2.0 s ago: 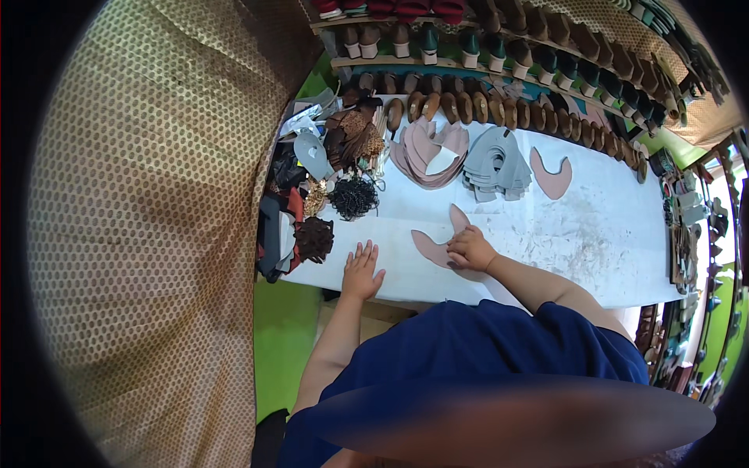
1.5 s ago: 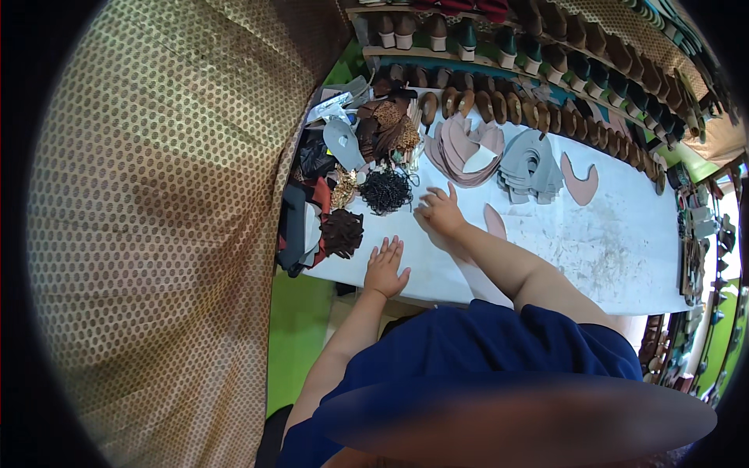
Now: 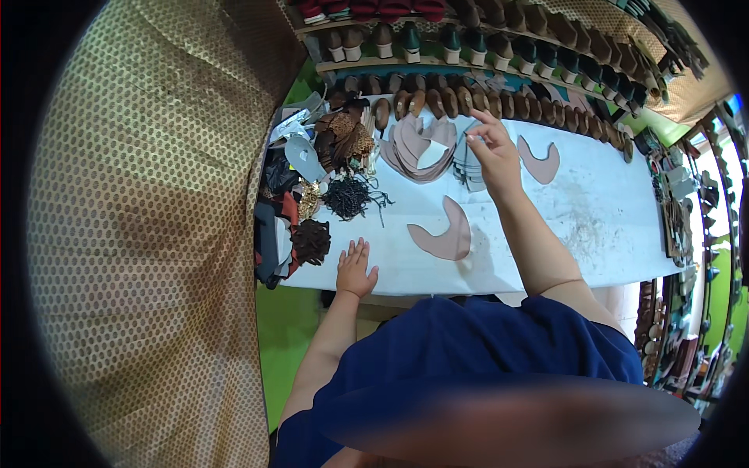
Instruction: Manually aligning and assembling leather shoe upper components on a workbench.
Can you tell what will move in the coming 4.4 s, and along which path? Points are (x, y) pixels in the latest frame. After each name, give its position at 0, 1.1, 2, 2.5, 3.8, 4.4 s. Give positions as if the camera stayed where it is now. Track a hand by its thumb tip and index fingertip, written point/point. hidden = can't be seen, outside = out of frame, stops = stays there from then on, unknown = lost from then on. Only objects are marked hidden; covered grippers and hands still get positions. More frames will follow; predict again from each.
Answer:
thin black cord: (470, 158) (505, 218) (461, 245) (456, 240) (445, 235) (442, 238)
left hand: (374, 269)/(366, 242) (405, 263)/(387, 236) (409, 250)/(396, 225) (409, 250)/(397, 224) (416, 253)/(413, 223) (413, 251)/(412, 225)
right hand: (468, 139)/(468, 138) (502, 200)/(503, 197) (432, 236)/(432, 235) (413, 226)/(413, 225) (476, 250)/(475, 246) (473, 257)/(473, 256)

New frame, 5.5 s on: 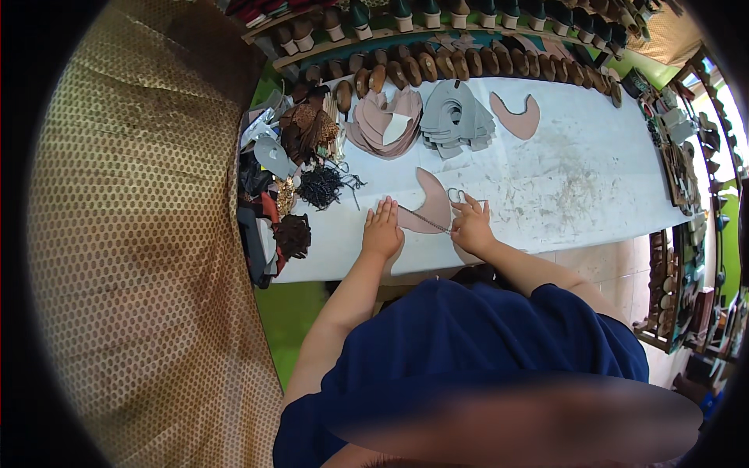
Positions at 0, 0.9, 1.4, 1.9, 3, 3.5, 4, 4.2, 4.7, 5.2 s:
thin black cord: (421, 218) (424, 222) (423, 220) (422, 215) (420, 206) (426, 203) (426, 201) (425, 200) (425, 201) (428, 195)
left hand: (396, 227)/(393, 202) (411, 236)/(405, 207) (411, 238)/(405, 207) (411, 238)/(406, 207) (410, 237)/(406, 208) (419, 238)/(412, 209) (420, 237)/(414, 209) (421, 237)/(417, 209) (422, 237)/(419, 208) (426, 235)/(425, 208)
right hand: (456, 234)/(457, 233) (458, 245)/(459, 243) (457, 244)/(459, 244) (465, 228)/(467, 228) (454, 189)/(451, 182) (455, 190)/(451, 182) (448, 182)/(443, 173) (446, 180)/(437, 166) (438, 174)/(434, 166) (465, 202)/(462, 194)

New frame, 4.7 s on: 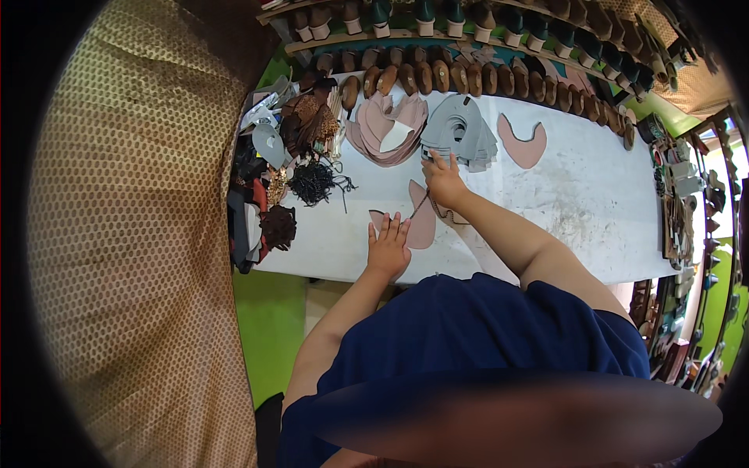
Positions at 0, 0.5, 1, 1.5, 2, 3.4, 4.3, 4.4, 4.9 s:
pink U-shaped leather upper: (420, 232) (420, 232) (420, 232) (420, 232) (420, 232) (410, 232) (401, 254) (402, 256) (408, 254)
thin black cord: (411, 216) (415, 212) (411, 216) (398, 225) (398, 225) (398, 225) (404, 238) (405, 238) (415, 234)
thin black curly cord: (442, 215) (444, 209) (485, 201) (351, 173) (399, 183) (347, 171) stops
left hand: (404, 248)/(406, 219) (409, 247)/(412, 219) (409, 248)/(404, 218) (358, 256)/(333, 236) (349, 264)/(329, 242) (346, 267)/(323, 242) (382, 262)/(372, 231) (396, 266)/(390, 234) (410, 266)/(409, 233)
right hand: (431, 187)/(429, 179) (453, 221)/(452, 212) (495, 195)/(497, 193) (375, 184)/(369, 169) (425, 199)/(421, 180) (427, 247)/(426, 235) (439, 224)/(436, 219) stops

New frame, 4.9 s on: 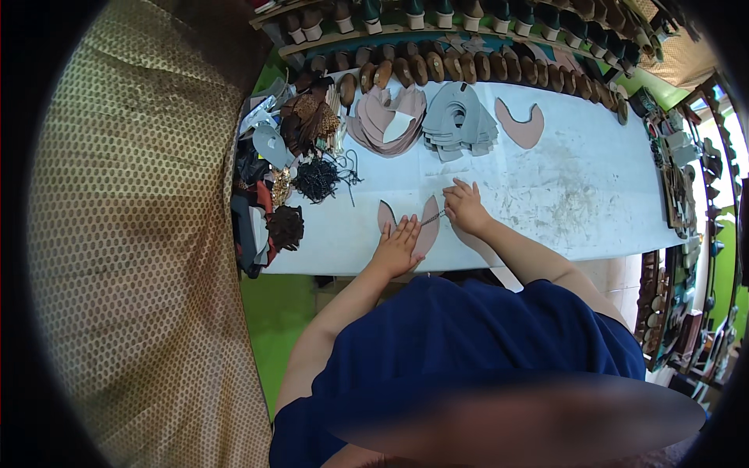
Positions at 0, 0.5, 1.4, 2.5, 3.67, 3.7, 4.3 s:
pink U-shaped leather upper: (423, 240) (423, 240) (423, 240) (423, 240) (423, 240) (423, 240) (403, 243)
thin black cord: (424, 222) (422, 218) (422, 210) (427, 205) (411, 228) (411, 228) (402, 227)
left hand: (421, 257)/(417, 223) (421, 253)/(416, 221) (427, 246)/(420, 215) (427, 231)/(426, 205) (354, 243)/(334, 219) stops
right hand: (448, 212)/(447, 205) (438, 200)/(433, 186) (429, 197)/(423, 182) (435, 201)/(434, 193) (431, 235)/(428, 208) (431, 237)/(427, 209) (418, 254)/(413, 225)

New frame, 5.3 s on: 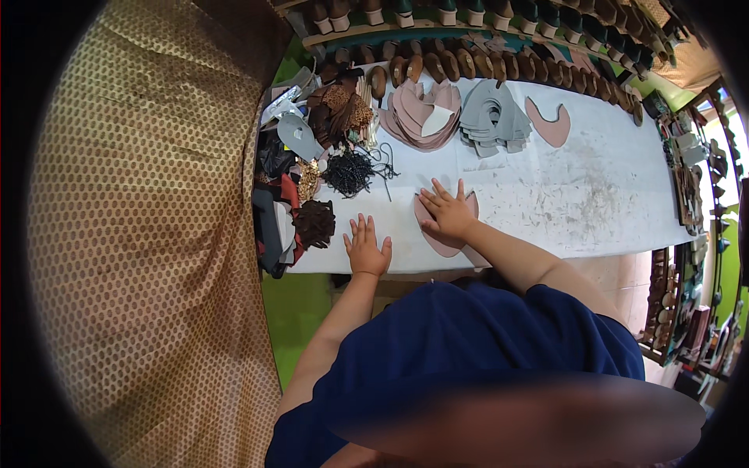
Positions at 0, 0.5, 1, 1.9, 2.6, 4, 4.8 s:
pink U-shaped leather upper: (445, 241) (447, 236) (447, 236) (447, 236) (447, 236) (563, 102) (546, 132)
thin black cord: (419, 198) (474, 209) (474, 209) (474, 209) (474, 209) hidden (557, 119)
right hand: (423, 222)/(422, 195) (420, 242)/(421, 200) (435, 216)/(439, 177) (423, 254)/(421, 213) (423, 252)/(419, 210) (566, 110)/(559, 105) (540, 143)/(537, 138)

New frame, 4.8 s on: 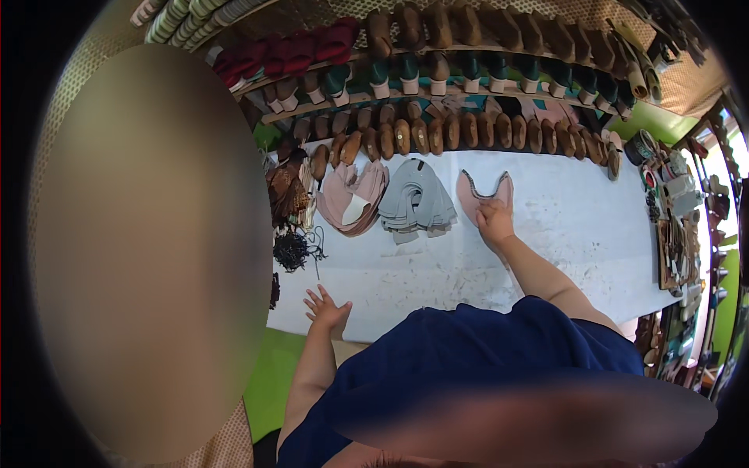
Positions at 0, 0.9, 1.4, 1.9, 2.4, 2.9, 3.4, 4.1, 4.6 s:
thin black curly cord: (317, 240) (317, 240) (317, 240) (317, 240) (317, 240) (317, 240) (317, 240) (304, 274) (311, 292)
pink U-shaped leather upper: (355, 207) (351, 203) (337, 225) (353, 294) (349, 312) (344, 325) stops
right hand: (478, 217)/(476, 210) (363, 198)/(363, 197) (357, 210)/(366, 215) (386, 270)/(395, 269) (394, 304)/(391, 301) (404, 308)/(403, 281) (404, 308)/(404, 283) (348, 295)/(344, 282) (324, 310)/(320, 302)

